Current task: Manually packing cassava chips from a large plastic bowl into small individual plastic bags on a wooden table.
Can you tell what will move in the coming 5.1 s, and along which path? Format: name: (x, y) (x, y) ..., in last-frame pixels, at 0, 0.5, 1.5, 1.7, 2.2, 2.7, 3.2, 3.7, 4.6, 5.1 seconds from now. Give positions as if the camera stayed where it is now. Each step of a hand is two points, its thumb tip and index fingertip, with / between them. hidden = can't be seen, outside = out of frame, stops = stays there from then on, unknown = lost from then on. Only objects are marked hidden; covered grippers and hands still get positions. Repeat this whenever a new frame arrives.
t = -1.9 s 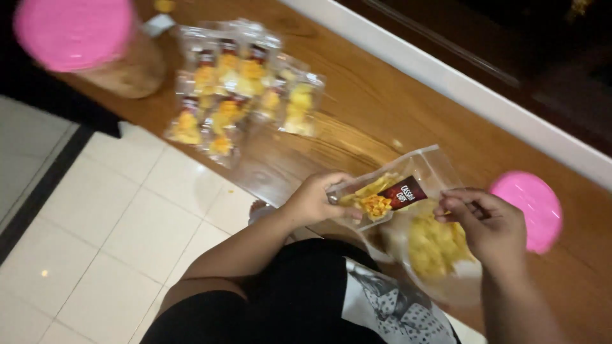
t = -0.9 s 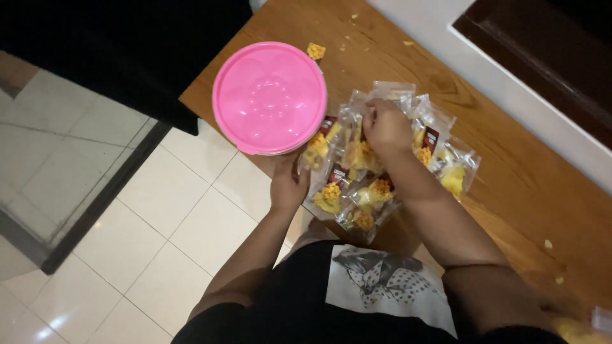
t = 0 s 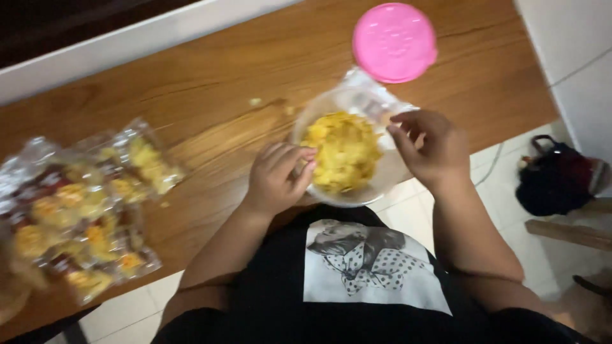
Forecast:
clear bag of cassava chips: (375, 103) (361, 96) (359, 95) (360, 94) (357, 94) (356, 95) (357, 94) (357, 94) (381, 97) (380, 129)
left hand: (315, 162)/(317, 152) (349, 155)/(348, 142) (345, 153)/(344, 141) (345, 151)/(344, 139) (344, 151)/(345, 139) (348, 152)/(347, 141) (348, 153)/(346, 142) (347, 154)/(346, 142) (351, 153)/(352, 142) (380, 157)/(376, 152)
right hand: (392, 129)/(395, 118) (373, 118)/(388, 102) (374, 117)/(388, 97) (375, 118)/(388, 97) (373, 115)/(384, 103) (366, 117)/(382, 99) (373, 110)/(382, 98) (375, 113)/(381, 100) (396, 108)/(393, 92) (388, 199)/(381, 125)

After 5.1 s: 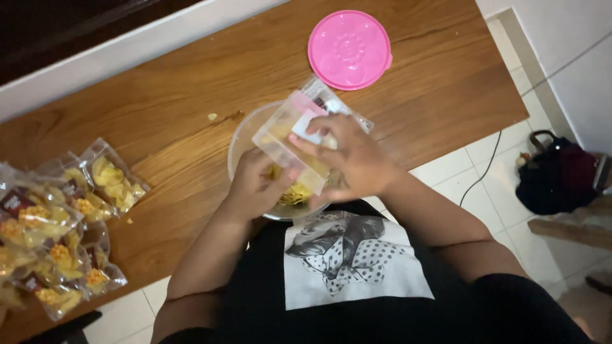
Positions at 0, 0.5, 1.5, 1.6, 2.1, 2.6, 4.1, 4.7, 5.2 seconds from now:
clear bag of cassava chips: (298, 143) (244, 149) (266, 153) (269, 152) (277, 141) (289, 123) (214, 176) (222, 168) (231, 171)
left hand: (299, 172)/(298, 166) (283, 208)/(262, 196) (294, 209)/(272, 202) (296, 208)/(271, 202) (309, 198)/(276, 186) (273, 168)/(266, 161) (249, 215)/(222, 139) (255, 174)/(207, 134) (261, 193)/(213, 143)
right hand: (310, 213)/(291, 140) (274, 199)/(265, 167) (289, 203)/(279, 184) (291, 201)/(281, 184) (289, 174)/(288, 171) (283, 170)/(299, 166) (227, 215)/(232, 199) (292, 173)/(274, 137) (292, 152)/(274, 136)

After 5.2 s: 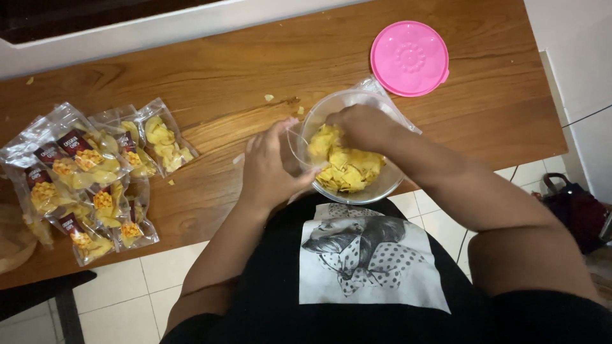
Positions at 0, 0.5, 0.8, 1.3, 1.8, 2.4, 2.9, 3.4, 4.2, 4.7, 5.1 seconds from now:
clear bag of cassava chips: (296, 148) (313, 157) (318, 154) (324, 154) (326, 153) (328, 153) (296, 146) (305, 147) (323, 151) (329, 151) (329, 149)
handful of yellow cassava chips: (330, 137) (374, 119) (360, 131) (360, 135) (356, 139) (343, 146) hidden hidden hidden hidden hidden
handful of yellow cassava chips: hidden hidden hidden hidden hidden hidden hidden (342, 133) (364, 113) (355, 129) (354, 131)
left hand: (318, 174)/(287, 117) (331, 183)/(311, 124) (343, 176)/(318, 121) (348, 175)/(329, 121) (352, 166)/(333, 119) (354, 166)/(336, 122) (313, 159)/(288, 116) (324, 170)/(300, 119) (346, 172)/(322, 113) (349, 173)/(326, 115) (350, 170)/(328, 113)
right hand: (342, 143)/(328, 126) (364, 129)/(369, 101) (353, 139)/(360, 114) (358, 148)/(362, 124) (356, 148)/(368, 125) (355, 139)/(347, 130) (361, 183)/(353, 133) (361, 158)/(346, 136) (357, 130)/(355, 115) (357, 140)/(352, 129) (354, 138)/(352, 123)

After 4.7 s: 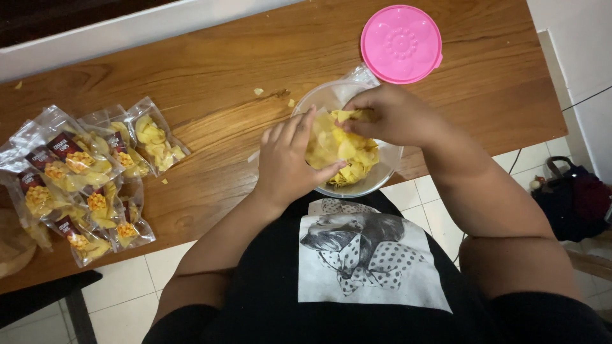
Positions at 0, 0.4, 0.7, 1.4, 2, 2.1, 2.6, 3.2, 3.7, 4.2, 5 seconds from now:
clear bag of cassava chips: (318, 143) (319, 141) (326, 137) (326, 133) (328, 133) (328, 136) (353, 93) (315, 117) (321, 137) (328, 144) (329, 147)
left hand: (340, 165)/(314, 107) (341, 162)/(316, 105) (347, 157)/(323, 103) (346, 149)/(321, 98) (348, 151)/(321, 105) (350, 151)/(315, 105) (315, 127)/(258, 69) (328, 147)/(322, 78) (334, 152)/(326, 107) (344, 160)/(330, 114) (348, 168)/(334, 112)
right hand: (347, 131)/(341, 120) (343, 129)/(341, 114) (369, 114)/(352, 106) (357, 124)/(356, 118) (357, 116)/(352, 118) (339, 137)/(325, 125) (415, 53)/(396, 82) (360, 131)/(354, 106) (335, 161)/(344, 151) (337, 161)/(339, 156) (358, 177)/(360, 151)

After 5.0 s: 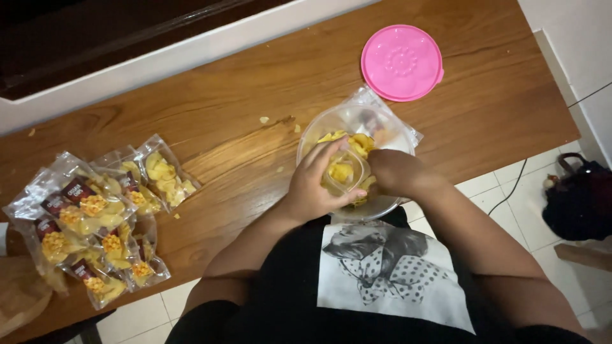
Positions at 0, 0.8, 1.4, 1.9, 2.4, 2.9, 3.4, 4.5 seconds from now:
clear bag of cassava chips: (342, 172) (347, 170) (344, 164) (342, 159) (338, 159) (345, 162) (346, 166) (337, 155)
handful of yellow cassava chips: hidden hidden hidden hidden (367, 152) (367, 153) (356, 154) (337, 158)
left hand: (363, 191)/(344, 137) (369, 191)/(351, 136) (360, 184)/(347, 133) (359, 175)/(343, 129) (357, 177)/(333, 128) (364, 180)/(345, 132) (363, 180)/(351, 137) (350, 188)/(346, 125)
right hand: (372, 195)/(372, 168) (378, 171)/(380, 159) (381, 159)/(366, 147) (352, 183)/(361, 173) (381, 161)/(375, 152) (381, 153)/(378, 150) (378, 155)/(374, 154) (376, 164)/(379, 144)

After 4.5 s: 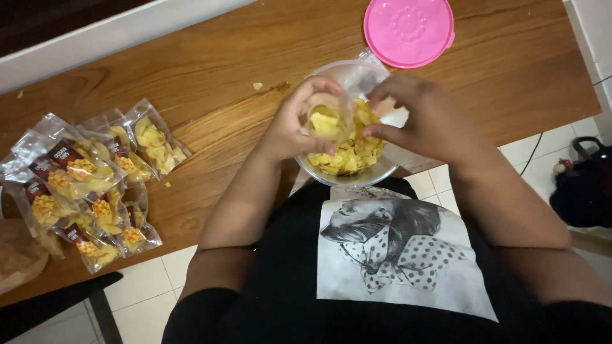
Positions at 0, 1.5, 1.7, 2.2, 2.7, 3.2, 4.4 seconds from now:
clear bag of cassava chips: (326, 119) (343, 130) (343, 131) (350, 134) (349, 136) (366, 131) (311, 91)
left hand: (338, 155)/(336, 87) (342, 105)/(346, 98) (338, 102)/(342, 98) (345, 102)/(349, 99) (341, 99)/(344, 95) (364, 102)/(363, 98) (312, 141)/(279, 95)
right hand: (367, 129)/(371, 106) (349, 111)/(359, 109) (352, 112)/(362, 80) (358, 95)/(368, 99) (372, 103)/(380, 103) (384, 104)/(390, 98) (350, 103)/(341, 82)

